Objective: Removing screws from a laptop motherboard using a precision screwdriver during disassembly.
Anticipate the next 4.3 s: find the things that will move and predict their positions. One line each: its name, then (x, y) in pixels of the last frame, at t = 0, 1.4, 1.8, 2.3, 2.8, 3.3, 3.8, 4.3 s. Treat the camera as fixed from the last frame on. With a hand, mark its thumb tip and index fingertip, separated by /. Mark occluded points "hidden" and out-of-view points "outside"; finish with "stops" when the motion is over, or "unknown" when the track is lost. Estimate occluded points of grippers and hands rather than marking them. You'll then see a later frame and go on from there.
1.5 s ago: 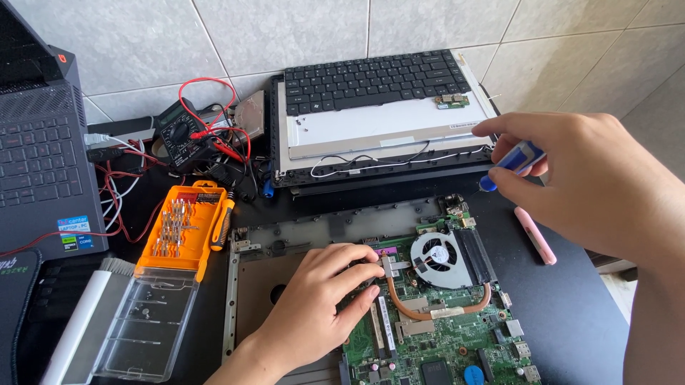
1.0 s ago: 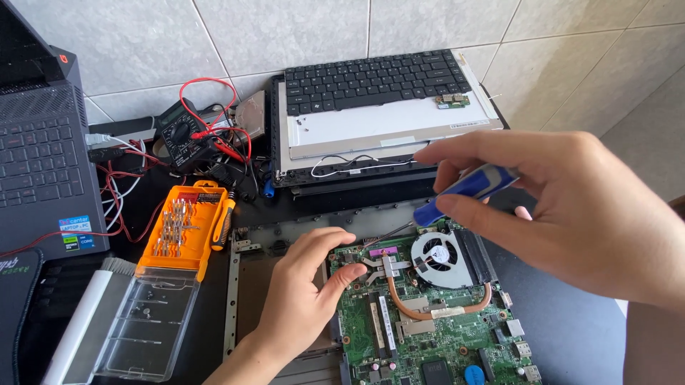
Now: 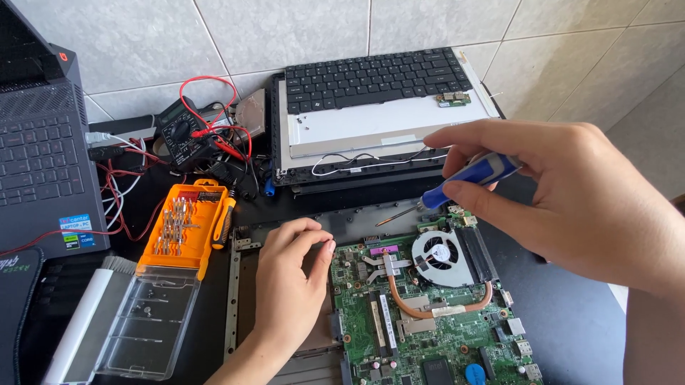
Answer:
blue-handled precision screwdriver: (447, 190) (507, 168) (500, 170) (496, 170) (497, 171) (503, 170) (495, 176) (497, 169)
left hand: (329, 244)/(332, 239) (367, 276)/(367, 274) stops
right hand: (457, 186)/(427, 149) (493, 153)/(508, 144) (482, 135)/(512, 159) (484, 167)/(475, 146) (484, 154)/(477, 137) (488, 150)/(498, 127) (482, 157)/(483, 153) (480, 175)/(465, 171)

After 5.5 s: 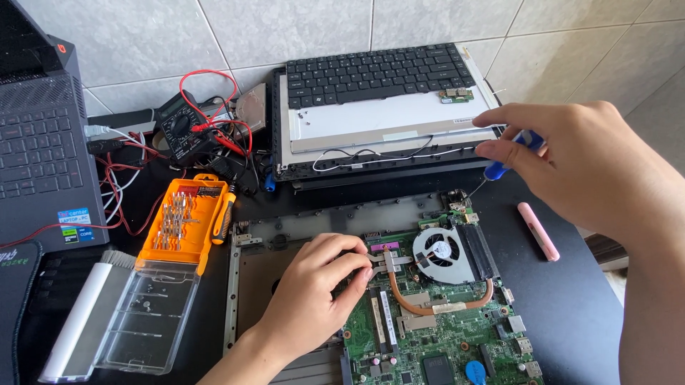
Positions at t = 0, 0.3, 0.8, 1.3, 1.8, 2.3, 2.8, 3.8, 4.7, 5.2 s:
right hand: (489, 144)/(479, 129) (500, 152)/(476, 97) (492, 141)/(481, 112) (485, 146)/(480, 108) (503, 159)/(480, 129) (499, 159)/(483, 143) (499, 162)/(490, 146) (499, 159)/(483, 131) (498, 163)/(493, 139) (498, 159)/(488, 133)

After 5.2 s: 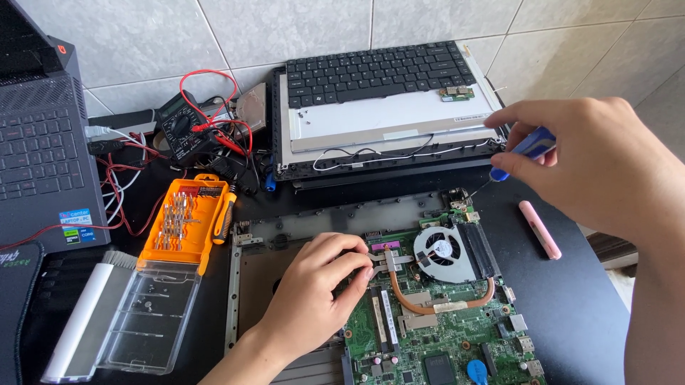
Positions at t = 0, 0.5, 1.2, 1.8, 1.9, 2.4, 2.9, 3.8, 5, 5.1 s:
blue-handled precision screwdriver: (505, 168) (508, 169) (507, 166) (506, 167) (506, 168) (507, 167) (510, 164) (505, 167) (443, 205) (437, 208)
left hand: (368, 269)/(369, 269) (368, 269)/(369, 269) (368, 269)/(370, 271) (368, 269)/(370, 271) (369, 270)/(370, 270) (369, 270)/(370, 270) (368, 270)/(369, 271) (370, 270)/(370, 270) (372, 271)/(366, 243) (371, 269)/(367, 248)
right hand: (499, 157)/(489, 131) (504, 161)/(486, 135) (496, 154)/(491, 132) (509, 150)/(486, 134) (508, 156)/(484, 131) (506, 154)/(489, 128) (492, 150)/(496, 129) (496, 157)/(490, 127) (452, 195)/(430, 167) (443, 201)/(422, 174)

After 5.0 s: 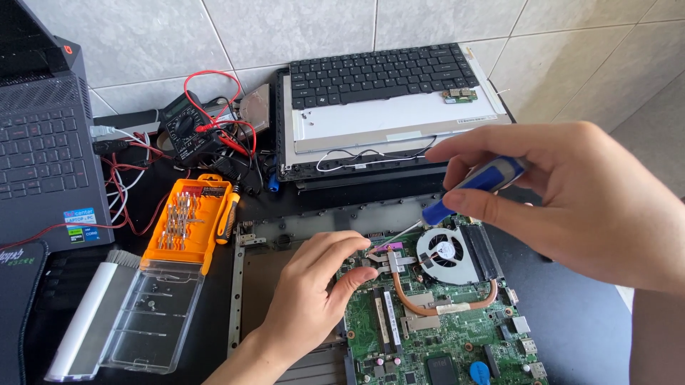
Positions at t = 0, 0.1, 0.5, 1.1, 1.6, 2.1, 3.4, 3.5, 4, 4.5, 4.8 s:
blue-handled precision screwdriver: (445, 206) (440, 210) (444, 194) (435, 187) (416, 185) (422, 215) (401, 239) (401, 239) (405, 236) (411, 243) (411, 245)
left hand: (374, 272)/(368, 244) (373, 270)/(369, 249) (333, 236)/(334, 226) (326, 233)/(333, 220) (311, 227)/(326, 232) (363, 286)/(340, 307) (367, 292)/(345, 309) (366, 292)/(345, 309) (362, 288)/(336, 310) (336, 262)/(334, 244) (328, 257)/(335, 262)
right hand: (455, 196)/(432, 168) (446, 202)/(424, 175) (447, 184)/(433, 166) (437, 179)/(424, 165) (410, 184)/(409, 176) (426, 205)/(418, 214) (400, 235)/(392, 233) (399, 236)/(391, 234) (408, 228)/(398, 229) (421, 228)/(407, 234) (419, 231)/(407, 235)

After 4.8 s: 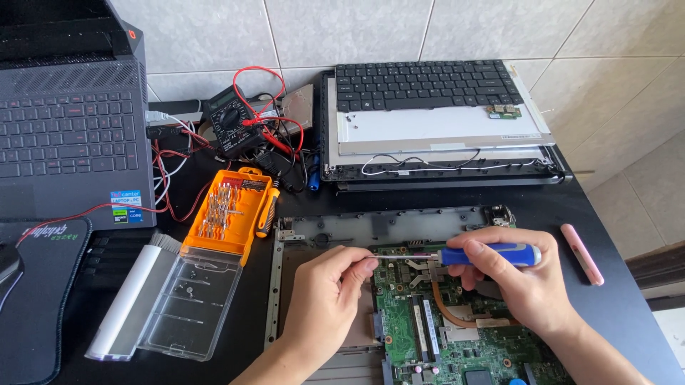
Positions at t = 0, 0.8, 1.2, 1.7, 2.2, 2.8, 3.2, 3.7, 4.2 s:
blue-handled precision screwdriver: (456, 257) (412, 293) (433, 309) (407, 300) (406, 297) (415, 301) stops
left hand: (372, 261)/(377, 267) (363, 255)/(373, 255) (417, 319)/(419, 312) (412, 320)/(411, 325) (412, 317)/(411, 325) (407, 299)/(416, 326) (408, 296)/(416, 324) (410, 299)/(417, 327) (410, 302)/(417, 327)
right hand: (467, 244)/(451, 246) (408, 312)/(394, 284) (405, 329)/(403, 297) (409, 325)/(390, 302) (408, 331)/(395, 310) (498, 199)/(494, 194) (534, 109)/(529, 108) (527, 109)/(527, 111) (557, 101)/(559, 102)

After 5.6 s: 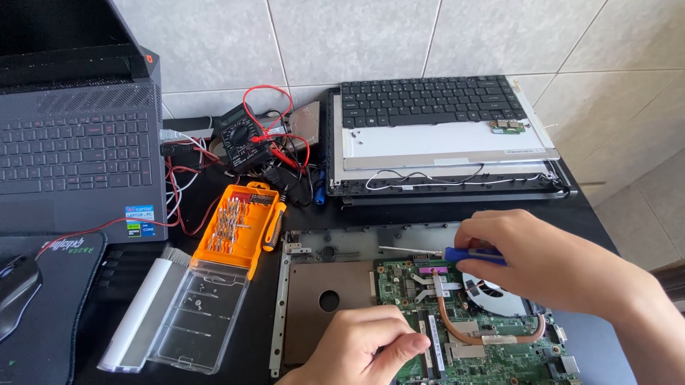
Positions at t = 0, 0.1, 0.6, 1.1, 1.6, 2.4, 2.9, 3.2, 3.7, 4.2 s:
blue-handled precision screwdriver: (455, 255) (455, 257) (463, 261) (393, 303) (380, 319) (379, 327) (376, 328) (374, 332) (372, 324) (381, 324)
left hand: (421, 334)/(404, 357) (420, 333)/(404, 356) (392, 288)/(389, 294) (382, 279)/(403, 288) (385, 282)/(396, 317) (392, 292)/(401, 327) (388, 290)/(396, 325) (389, 291)/(395, 326) (386, 287)/(394, 325) (376, 285)/(385, 312)
right hand: (460, 263)/(463, 265) (459, 264)/(463, 268) (475, 273)/(471, 269) (386, 316)/(392, 323) (406, 258)/(396, 249) (462, 196)/(455, 182) (536, 128)/(537, 128) (526, 129)/(531, 126) (549, 128)/(545, 122) (460, 356)/(431, 306)

